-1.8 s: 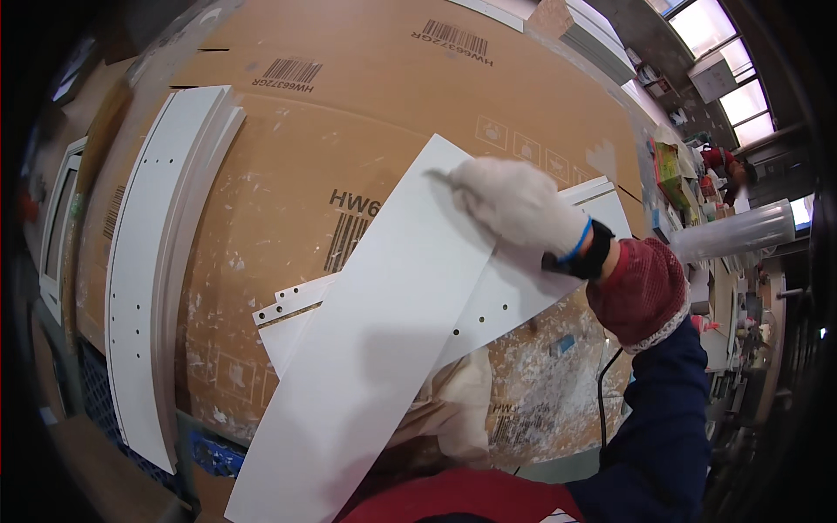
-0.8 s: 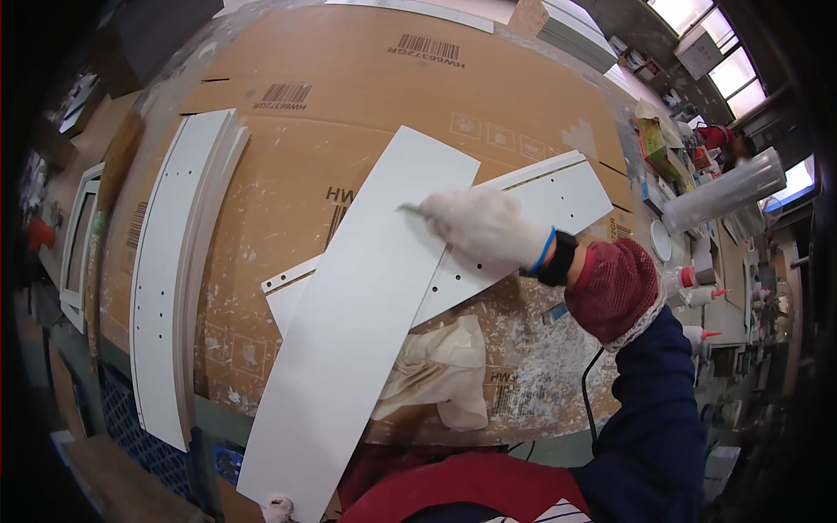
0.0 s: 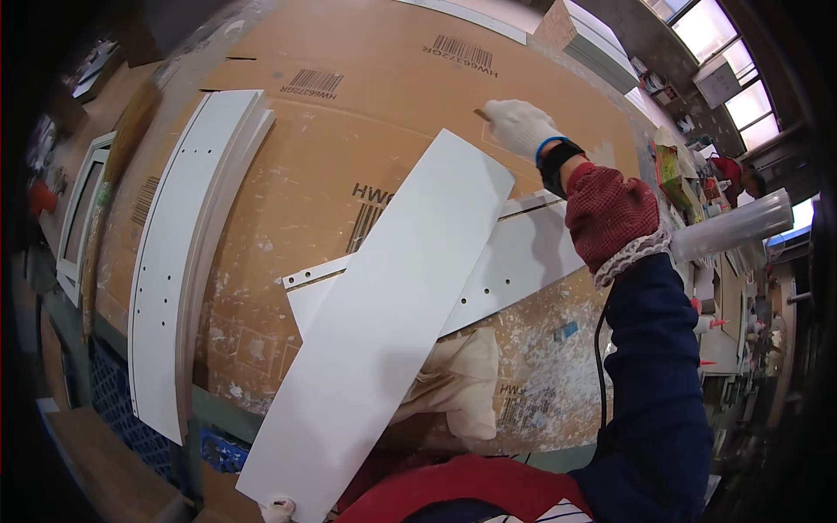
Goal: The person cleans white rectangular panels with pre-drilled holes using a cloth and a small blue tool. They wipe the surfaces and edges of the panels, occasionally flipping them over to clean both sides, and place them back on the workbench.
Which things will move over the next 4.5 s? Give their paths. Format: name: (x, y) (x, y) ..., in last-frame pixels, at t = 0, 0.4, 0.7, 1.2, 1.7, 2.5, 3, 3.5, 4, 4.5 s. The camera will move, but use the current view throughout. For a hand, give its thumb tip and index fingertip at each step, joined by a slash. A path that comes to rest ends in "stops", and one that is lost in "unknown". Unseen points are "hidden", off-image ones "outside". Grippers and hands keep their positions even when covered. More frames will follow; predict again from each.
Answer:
white panel with drilled holes: (386, 314) (380, 314) (373, 325) (367, 364) (359, 392) (355, 392) (363, 375) (362, 343) (356, 326) (349, 311)
thin metal scraper blade: (483, 115) (471, 149) (368, 307) (391, 356) (383, 393) (368, 463) (460, 397) (526, 334) (524, 342) (522, 350)
left hand: (285, 496)/(277, 480) (323, 478)/(319, 466) (311, 465)/(316, 450) (305, 449)/(320, 429) (308, 460)/(324, 423) (326, 457)/(340, 430) (358, 467)/(345, 450) (306, 488)/(299, 461) (295, 501)/(288, 474) (277, 497)/(277, 479)
right hand: (487, 120)/(485, 115) (486, 159)/(490, 158) (404, 328)/(406, 316) (412, 382)/(408, 372) (409, 423)/(391, 410) (399, 481)/(390, 477) (340, 492)/(318, 487) (529, 351)/(530, 338) (472, 373)/(476, 329) (573, 331)/(588, 312)

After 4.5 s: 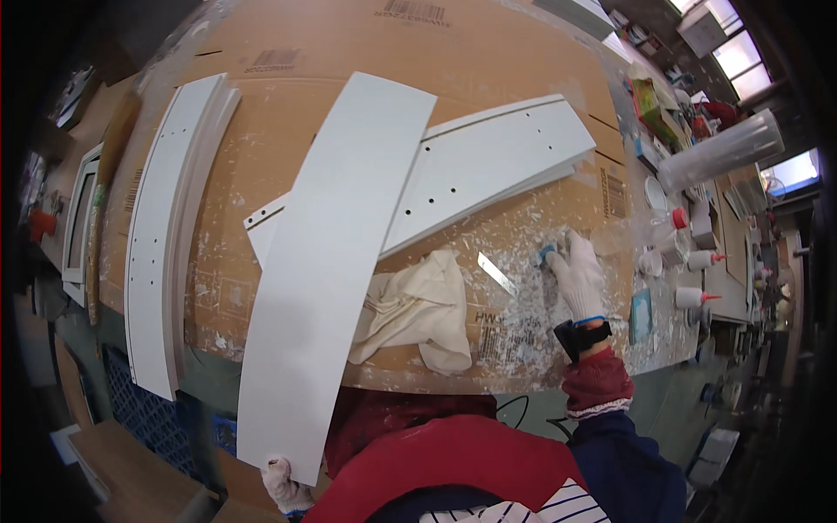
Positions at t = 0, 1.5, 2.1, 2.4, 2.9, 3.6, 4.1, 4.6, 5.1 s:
white panel with drilled holes: (330, 261) (365, 271) (365, 269) (359, 266) (340, 265) (312, 302) (304, 334) (307, 321) (316, 295)
small blue tool: (548, 252) (359, 67) (388, 53) (399, 49) (462, 82) (421, 254) (372, 427) (346, 432) (384, 328)
left hand: (270, 455)/(272, 438) (285, 463)/(282, 443) (286, 464)/(278, 446) (281, 460)/(275, 440) (275, 456)/(266, 434) (300, 422)/(295, 385) (298, 417)/(297, 382) (309, 404)/(306, 378) (334, 408)/(318, 383)
right hand: (555, 260)/(571, 240) (374, 56)/(379, 53) (387, 50)/(390, 45) (415, 43)/(418, 40) (471, 77)/(476, 72) (439, 247)/(426, 229) (383, 440)/(366, 420) (359, 444)/(340, 425) (254, 435)/(244, 429)

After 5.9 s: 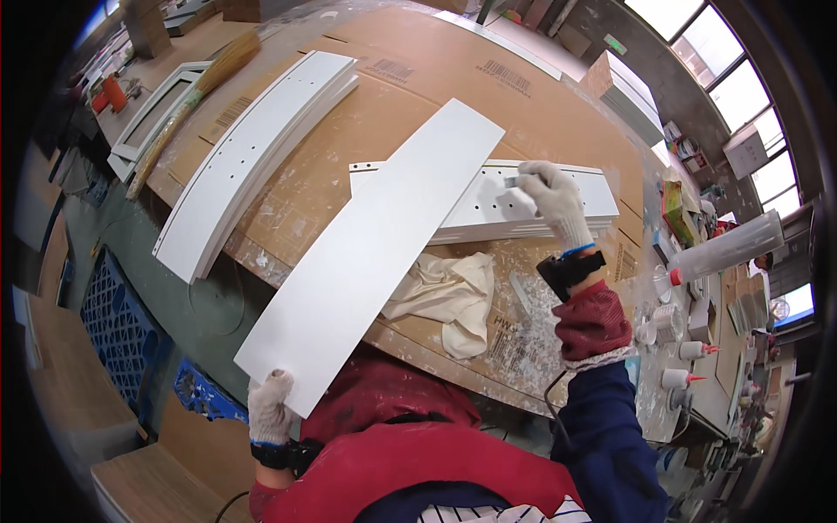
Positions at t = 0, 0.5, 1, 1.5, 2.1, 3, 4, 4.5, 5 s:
white panel with drilled holes: (374, 245) (378, 248) (373, 240) (401, 289) (391, 306) (415, 247) (458, 223) (455, 232) (478, 242)
small blue tool: (514, 182) (513, 134) (574, 251) (558, 279) (522, 331) hidden (493, 371) (484, 377) (527, 380)
left hand: (283, 375)/(281, 348) (272, 390)/(269, 371) (279, 375)/(275, 374) (314, 393)/(304, 356) (278, 403)/(289, 363) (347, 360)/(356, 347) (425, 350)/(431, 321) (378, 313)/(408, 296) (474, 329)/(477, 328)
right hand: (522, 178)/(522, 176) (522, 130)/(527, 130) (577, 255)/(581, 248) (509, 254)/(457, 244) (462, 269)/(443, 262) (536, 295)/(543, 284) (494, 386)/(500, 356) (484, 389)/(501, 353) (519, 388)/(543, 366)

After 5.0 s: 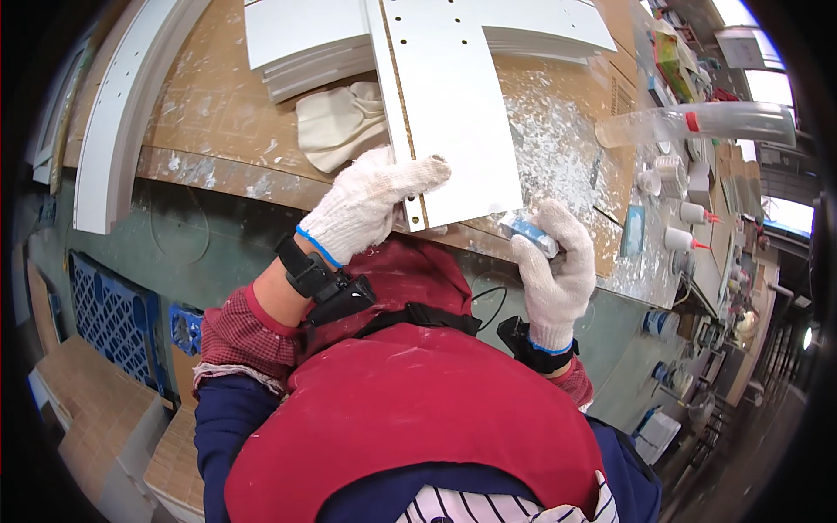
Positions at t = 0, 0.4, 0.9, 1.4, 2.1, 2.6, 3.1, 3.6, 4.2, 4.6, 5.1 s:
white panel with drilled holes: (429, 46) (440, 51) (439, 51) (440, 51) (440, 50) (439, 50) (439, 50) (438, 50) (414, 42) (348, 72) (332, 80)
small blue tool: (528, 233) (523, 231) (538, 230) (527, 232) (530, 233) (514, 241) (542, 233) (542, 231) (546, 220) (517, 145) (557, 165)
left hand: (442, 164)/(448, 164) (455, 163)/(461, 164) (455, 168)/(458, 167) (457, 171)/(458, 168) (456, 171)/(458, 167) (455, 169)/(457, 167) (453, 170)/(456, 168) (450, 173)/(453, 167) (398, 200)/(408, 185) (255, 234)/(267, 237) (188, 289)/(216, 248)
right hand: (517, 243)/(547, 212) (509, 236)/(532, 209) (519, 236)/(544, 214) (514, 236)/(534, 215) (513, 239)/(532, 216) (506, 246)/(519, 226) (524, 244)/(548, 222) (528, 234)/(551, 218) (538, 228)/(556, 209) (528, 160)/(529, 144) (455, 109)/(459, 92)

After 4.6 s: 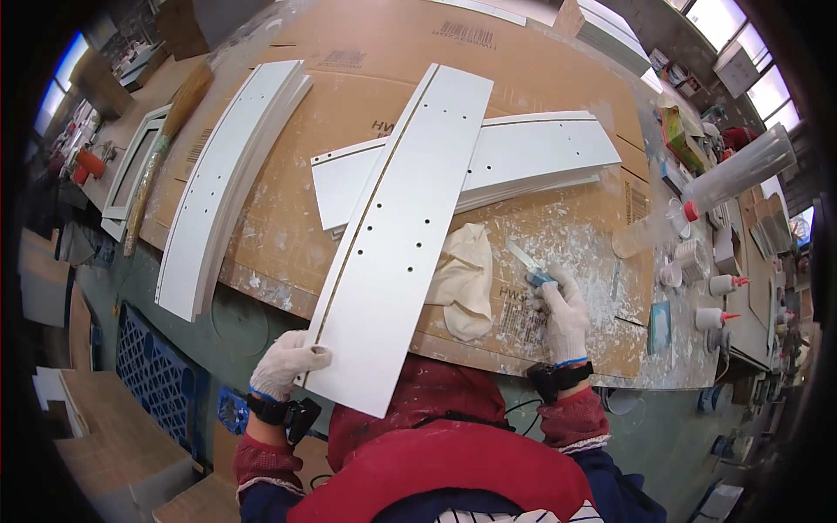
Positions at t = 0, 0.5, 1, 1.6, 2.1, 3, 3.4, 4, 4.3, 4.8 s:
white panel with drilled holes: (396, 229) (384, 230) (355, 223) (343, 248) (349, 241) (351, 242) (350, 244) stops
small blue tool: (538, 277) (568, 293) (568, 293) (568, 293) (567, 299) (562, 275) (541, 214) (542, 240) (558, 247) (558, 247)
left hand: (325, 354)/(334, 356) (262, 383)/(289, 357) (283, 379)/(287, 349) (284, 303)/(290, 281) (287, 293)/(289, 275) stops
right hand: (548, 289)/(550, 272) (479, 261)/(484, 243) (362, 248)/(361, 254) (494, 302)/(488, 292) (579, 302)/(583, 301) (563, 284)/(570, 267) (549, 219)/(550, 201) (557, 237)/(560, 217) (473, 268)/(445, 231) (545, 236)/(551, 197)

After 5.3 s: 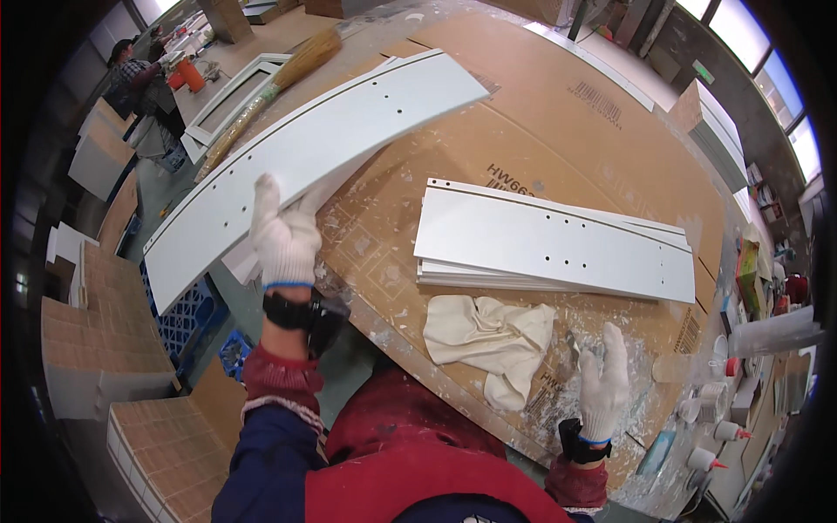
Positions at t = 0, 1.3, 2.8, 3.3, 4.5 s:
white panel with drilled holes: (294, 154) (314, 155) stops
white panel with drilled holes: (562, 246) (562, 246) (562, 246) (556, 244) (485, 270)
cream cloth: (494, 343) (494, 343) (494, 343) (494, 343) (485, 302)
left hand: (262, 177)/(270, 173) (352, 152)/(376, 168) (397, 237)/(383, 211) (419, 237)/(415, 217) (315, 317)/(327, 318)
right hand: (592, 360)/(609, 332) (583, 364)/(597, 341) (620, 347)/(638, 334) (677, 294)/(688, 275) (519, 330)/(523, 308)

